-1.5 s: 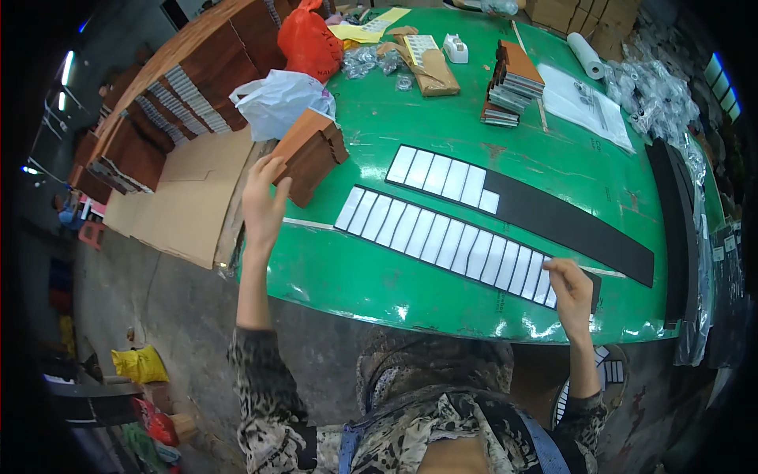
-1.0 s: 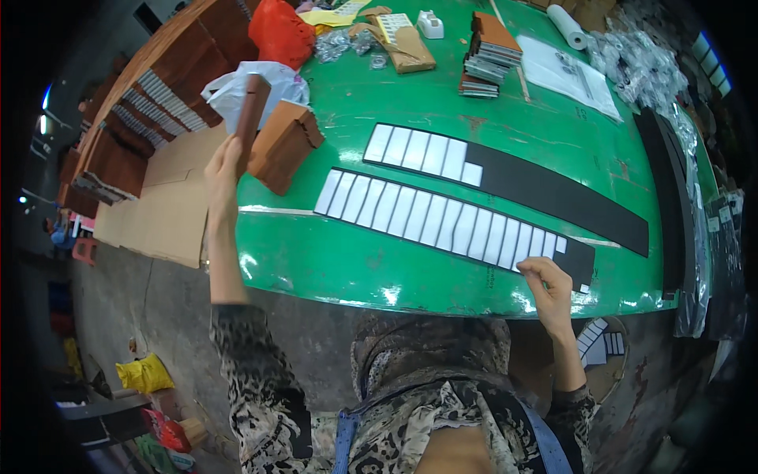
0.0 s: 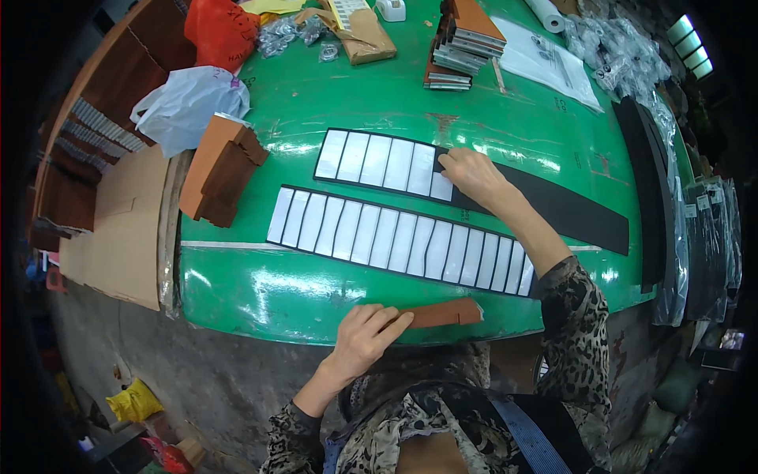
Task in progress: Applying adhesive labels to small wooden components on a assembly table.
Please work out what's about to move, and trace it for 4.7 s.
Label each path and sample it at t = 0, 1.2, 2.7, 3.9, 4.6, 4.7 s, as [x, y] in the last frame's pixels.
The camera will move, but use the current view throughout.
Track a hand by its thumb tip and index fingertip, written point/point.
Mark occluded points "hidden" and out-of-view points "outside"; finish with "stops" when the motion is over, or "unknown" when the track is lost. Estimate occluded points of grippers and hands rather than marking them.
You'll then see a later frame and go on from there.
brown notched wooden piece: [429, 315] [430, 308] [412, 322] [419, 315] [399, 253] [378, 229]
small black adhesive pad: [443, 165] [509, 249] [457, 323] [498, 298] [499, 280] [497, 280]
left hand: [394, 331]/[408, 316] [441, 322]/[461, 301] [384, 329]/[377, 312] [383, 326]/[373, 300] [360, 268]/[336, 243] [343, 251]/[314, 226]
right hand: [450, 172]/[451, 166] [512, 250]/[499, 239] [467, 331]/[463, 317] [500, 304]/[492, 295] [502, 292]/[493, 275] [501, 290]/[493, 271]

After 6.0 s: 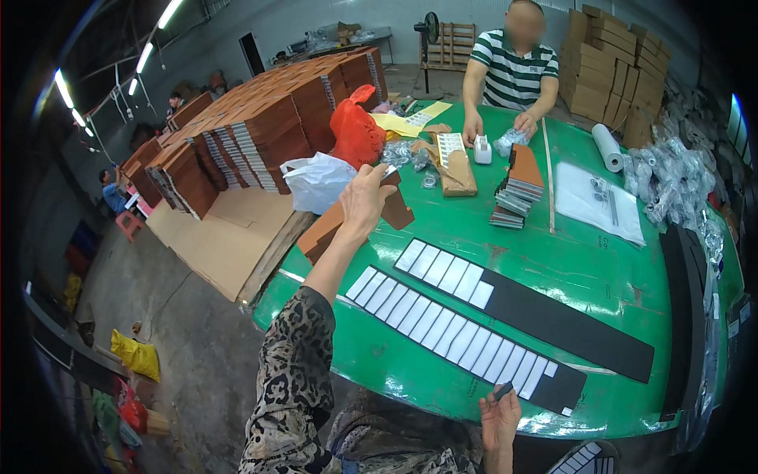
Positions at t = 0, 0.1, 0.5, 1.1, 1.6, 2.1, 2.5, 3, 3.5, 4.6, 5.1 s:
brown notched wooden piece: [390, 201] [389, 203] [389, 204] [395, 200] [407, 199] [407, 201] [415, 191] [421, 188] [432, 193] [441, 385] [444, 390]
small black adhesive pad: [503, 391] [501, 391] [501, 391] [504, 395] [507, 397] [509, 398] [510, 403] [511, 402] [513, 405] [501, 397] [485, 404]
left hand: [391, 189]/[382, 167] [390, 189]/[382, 168] [390, 189]/[382, 168] [397, 189]/[392, 167] [409, 188]/[405, 168] [411, 184]/[408, 161] [426, 169]/[424, 148] [434, 164]/[430, 145] [423, 188]/[419, 167] [444, 406]/[457, 398] [448, 407]/[462, 399]
right hand: [505, 392]/[501, 389] [505, 393]/[501, 388] [503, 392]/[501, 387] [505, 397]/[502, 393] [509, 400]/[505, 395] [511, 400]/[507, 396] [511, 405]/[508, 401] [512, 404]/[509, 400] [514, 407]/[510, 402] [503, 401]/[500, 394] [485, 413]/[491, 398]

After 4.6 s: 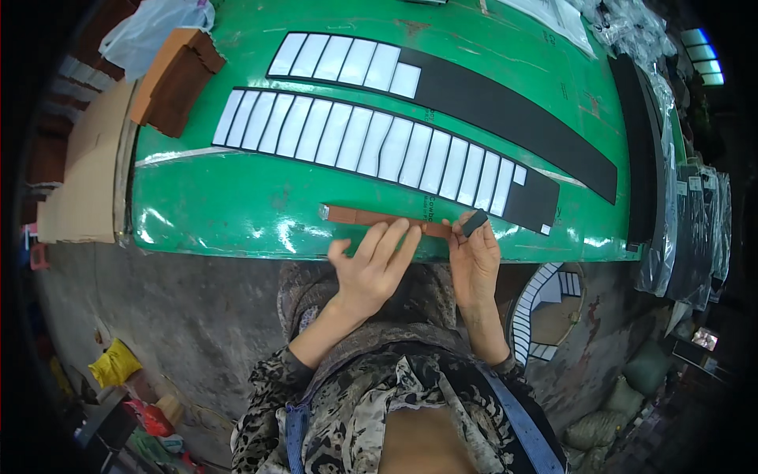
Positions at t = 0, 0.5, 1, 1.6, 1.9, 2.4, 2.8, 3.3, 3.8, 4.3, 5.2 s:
small black adhesive pad: [474, 223] [454, 233] [438, 234] stops
left hand: [399, 248]/[414, 235] [402, 246]/[419, 232] [413, 250]/[422, 235] [413, 250]/[422, 235] [411, 250]/[422, 234] [409, 249]/[420, 235] [401, 245]/[422, 238] [392, 245]/[414, 238] [392, 246]/[415, 236] [353, 254]/[375, 244] [313, 221]/[304, 187]
right hand: [479, 228]/[469, 218] [456, 248]/[462, 226] [446, 251]/[446, 229] [445, 248]/[445, 227] [445, 248]/[444, 227] [444, 252]/[445, 225] [448, 244]/[454, 224] [433, 235]/[432, 223] [501, 210]/[509, 199] [508, 207]/[518, 192] [535, 196]/[545, 191]

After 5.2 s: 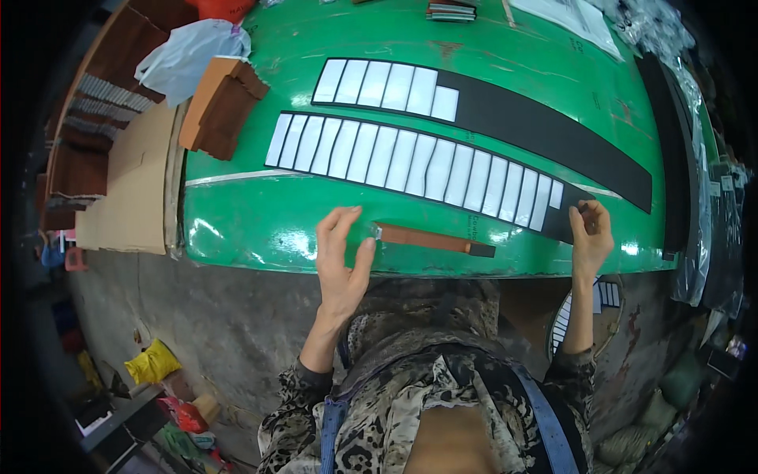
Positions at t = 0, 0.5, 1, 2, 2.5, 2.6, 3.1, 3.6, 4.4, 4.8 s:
small black adhesive pad: [586, 214] [425, 244] [414, 241] [410, 241] [410, 241] [413, 241] [406, 232] [399, 232] [389, 231] [385, 237]
left hand: [366, 241]/[357, 210] [396, 247]/[394, 227] [400, 247]/[396, 228] unknown
right hand: [572, 209]/[581, 204] [418, 259]/[427, 232] [416, 255]/[421, 232] [412, 253]/[416, 232] [411, 254]/[416, 233] [411, 253]/[417, 232] [413, 251]/[418, 221] [408, 241]/[412, 236] [469, 249]/[478, 230] [466, 247]/[465, 235]

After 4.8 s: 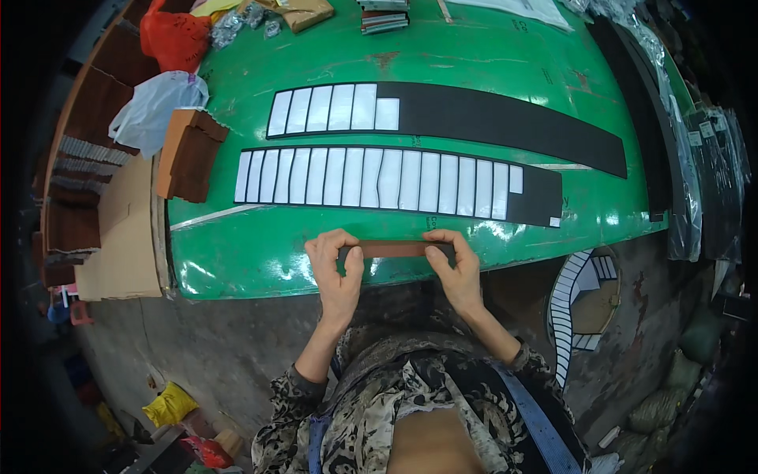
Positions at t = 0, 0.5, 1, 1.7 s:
small black adhesive pad: [348, 251] [345, 235] stops
left hand: [356, 247]/[353, 243] [350, 230]/[353, 231] stops
right hand: [430, 249]/[429, 237] [449, 253]/[449, 225] stops

